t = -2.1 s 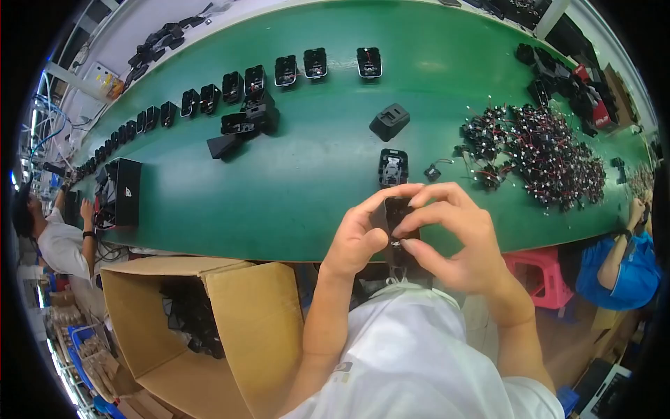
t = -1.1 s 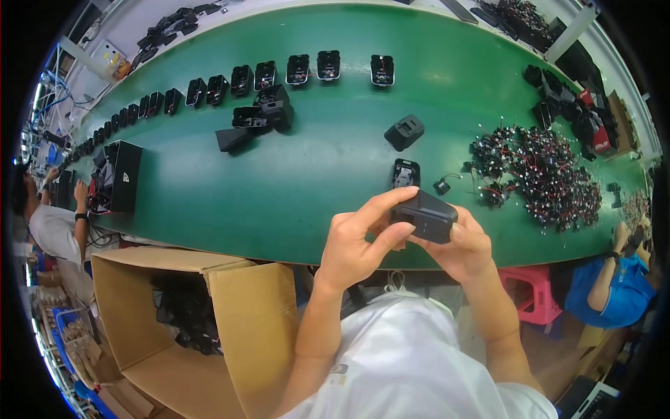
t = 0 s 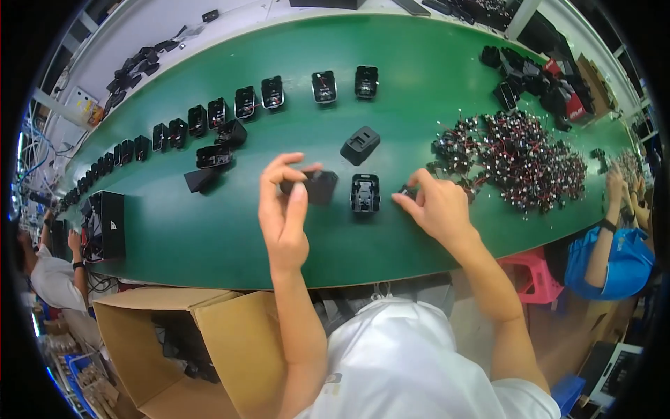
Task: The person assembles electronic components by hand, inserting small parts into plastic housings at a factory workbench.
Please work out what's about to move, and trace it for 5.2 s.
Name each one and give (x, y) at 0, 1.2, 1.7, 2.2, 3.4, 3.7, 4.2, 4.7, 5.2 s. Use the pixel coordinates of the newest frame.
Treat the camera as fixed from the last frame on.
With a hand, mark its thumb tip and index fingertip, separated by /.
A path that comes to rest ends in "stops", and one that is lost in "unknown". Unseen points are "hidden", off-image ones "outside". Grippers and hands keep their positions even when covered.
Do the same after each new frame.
black plastic housing: (323, 87) (323, 87) (323, 87) (323, 87) (323, 87) (323, 87) (323, 87) (323, 87) (270, 94)
black plastic housing: (312, 186) (388, 259) (379, 264) (375, 264) (379, 274) (388, 272) (419, 205) (329, 89) (342, 84)
black plastic housing: (201, 180) (201, 180) (201, 180) (201, 180) (201, 180) (201, 180) (201, 180) (201, 180) (225, 172)
small wired component: (408, 193) (406, 258) (405, 251) (408, 250) (383, 277) (389, 278) hidden hidden hidden
left hand: (298, 186)/(299, 175) (367, 228)/(387, 223) (362, 232)/(393, 228) (355, 273)/(388, 219) (362, 218)/(379, 258) (362, 214)/(388, 237) (318, 193)/(305, 183) (247, 173)/(211, 157) (241, 173)/(220, 175)
right hand: (399, 198)/(416, 186) (404, 269)/(412, 261) (413, 254)/(422, 254) (414, 251)/(424, 243) (401, 292)/(402, 284) (404, 289)/(396, 275) (444, 225)/(396, 191) (326, 118)/(329, 98) (285, 113)/(284, 94)

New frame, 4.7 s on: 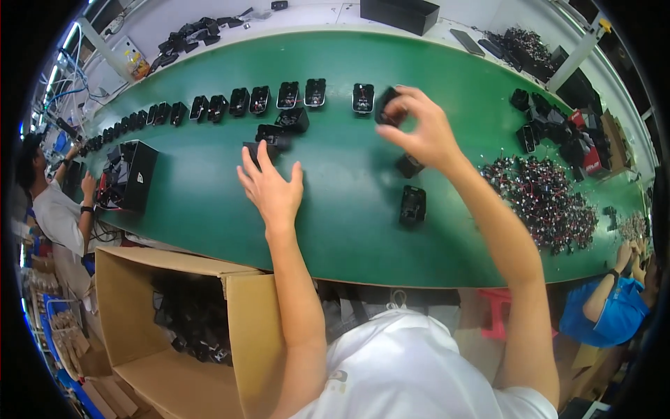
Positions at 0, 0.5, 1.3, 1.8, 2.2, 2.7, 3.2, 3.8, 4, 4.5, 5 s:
black plastic housing: (362, 98) (335, 98) (327, 102) stops
black plastic housing: (256, 153) (268, 160) (410, 210) (446, 235) (457, 247) (463, 254) (456, 258) (454, 257) (454, 264) stops
small wired component: hidden hidden (481, 179) (474, 225) (482, 245) (479, 260) (457, 269) (459, 268) (457, 269) (452, 271) hidden
left hand: (294, 167)/(262, 142) (288, 165)/(267, 162) (409, 231)/(391, 193) (440, 262)/(423, 210) (446, 276)/(435, 217) (457, 284)/(454, 226) (453, 289)/(451, 226) (451, 287)/(449, 224) (446, 295)/(452, 234) (450, 296)/(456, 230) (463, 288)/(465, 233)
right hand: (384, 133)/(390, 115) (341, 119)/(343, 101) (474, 200)/(475, 185) (476, 235)/(472, 227) (483, 253)/(488, 243) (485, 259)/(493, 252) (461, 274)/(469, 267) (471, 278)/(478, 274) (475, 289)/(479, 282) (463, 283)/(459, 273) (467, 275)/(454, 263)

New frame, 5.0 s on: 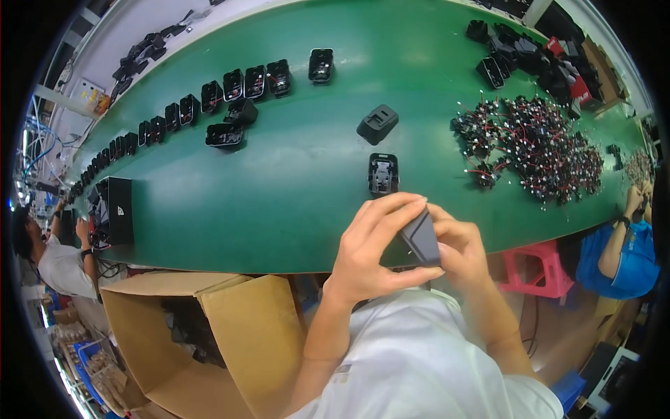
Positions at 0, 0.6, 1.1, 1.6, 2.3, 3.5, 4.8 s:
black plastic housing: (421, 237) (396, 221) (387, 215) (382, 192) (356, 55) stops
black plastic housing: (224, 135) (224, 135) (224, 135) (224, 135) (229, 135) (374, 191) (430, 236)
small wired component: hidden hidden hidden hidden hidden (472, 128) (434, 243)
left hand: (433, 265)/(421, 201) (390, 240)/(381, 199) (372, 229)/(366, 195) (366, 216)/(336, 171) (249, 128)/(225, 125) (396, 210)/(348, 165) (431, 280)/(429, 198)
right hand: (433, 253)/(417, 237) (417, 213)/(381, 214) (397, 205)/(371, 203) (388, 180)/(361, 181) (385, 79)/(375, 61) (479, 137)/(482, 116) (446, 247)/(445, 237)

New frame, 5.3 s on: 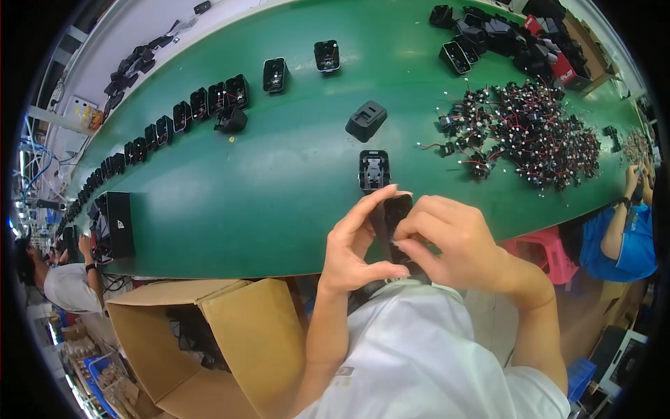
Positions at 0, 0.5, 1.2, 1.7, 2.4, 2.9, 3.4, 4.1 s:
black plastic housing: (396, 230) (392, 198) (371, 195) (365, 54) (341, 54) stops
black plastic housing: (230, 119) (230, 119) (230, 119) (247, 112) (300, 151) (365, 183) (392, 193) (389, 232)
small wired component: (446, 149) (446, 149) (446, 149) (446, 149) (444, 140) (428, 151) (440, 166) (423, 222)
left hand: (408, 278)/(390, 188) (419, 236)/(367, 169) (367, 216)/(352, 176) (261, 116)/(220, 104) (311, 160)/(293, 149) (378, 205)/(349, 164) (405, 222)/(372, 166) (362, 240)/(411, 196)
right hand: (406, 247)/(407, 236) (416, 238)/(404, 208) (393, 205)/(369, 197) (370, 72)/(366, 57) (448, 147)/(447, 138) (425, 158)/(437, 137) (443, 169)/(444, 156) (426, 231)/(428, 220)

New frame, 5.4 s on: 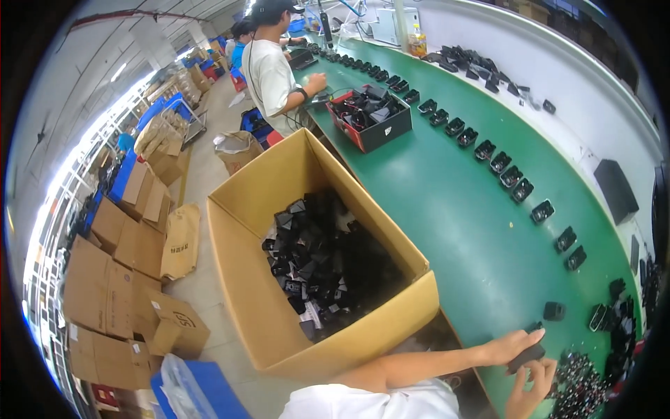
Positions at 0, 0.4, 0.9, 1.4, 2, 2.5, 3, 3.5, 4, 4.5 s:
black plastic housing: (526, 357) (537, 329) (557, 336) (555, 333) (561, 321) (588, 272) (585, 266) stops
bunch of black plastic housings: hidden hidden (603, 314) (603, 314) (603, 314) (603, 314) (607, 306) (605, 318) (559, 273) (490, 231)
left hand: (541, 327)/(521, 365) (535, 303)/(541, 330) (548, 320)/(535, 345) (547, 317)/(526, 326) (550, 316)/(547, 311) (527, 313)/(534, 295) (581, 324)/(615, 281) (588, 325)/(615, 298) (539, 274)/(561, 248) (459, 237)/(476, 201)
right hand: (525, 365)/(529, 361) (520, 356)/(530, 347) (554, 360)/(540, 341) (550, 357)/(538, 339) (552, 342)/(550, 323) (575, 280)/(584, 274) (609, 304)/(628, 285) (599, 328)/(618, 303) (550, 276)/(568, 251) (495, 253)/(509, 224)

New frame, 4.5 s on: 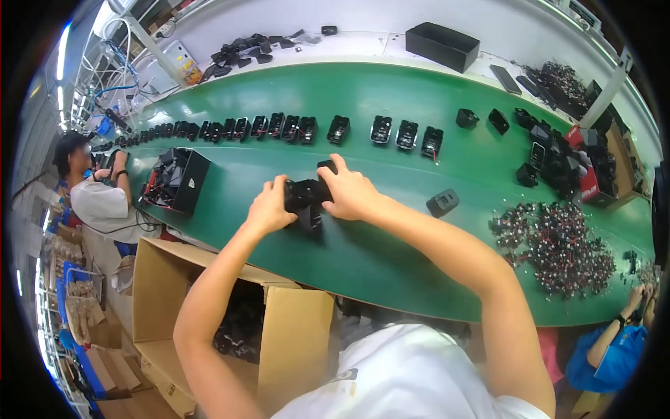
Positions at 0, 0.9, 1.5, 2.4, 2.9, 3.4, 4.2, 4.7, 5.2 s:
bunch of black plastic housings: (555, 159) (555, 159) (550, 148) (534, 127) (322, 137) (271, 200) (321, 209) stops
black plastic housing: hidden hidden hidden (542, 191) (542, 191) (542, 191) (542, 191) (552, 177) (559, 169)
left hand: (292, 219)/(284, 179) (478, 146)/(466, 100) (527, 173)/(536, 131) (526, 131)/(516, 102) (324, 137)/(306, 106) (278, 221)/(260, 172) (446, 172)/(470, 138) (531, 190)/(541, 166) (522, 177)/(537, 163)
right hand: (329, 206)/(323, 173) (537, 154)/(563, 148) (537, 168)/(542, 137) (532, 144)/(525, 116) (337, 141)/(325, 108) (293, 197)/(275, 182) (533, 187)/(544, 154) (541, 194)/(544, 171) (552, 184)/(548, 166)

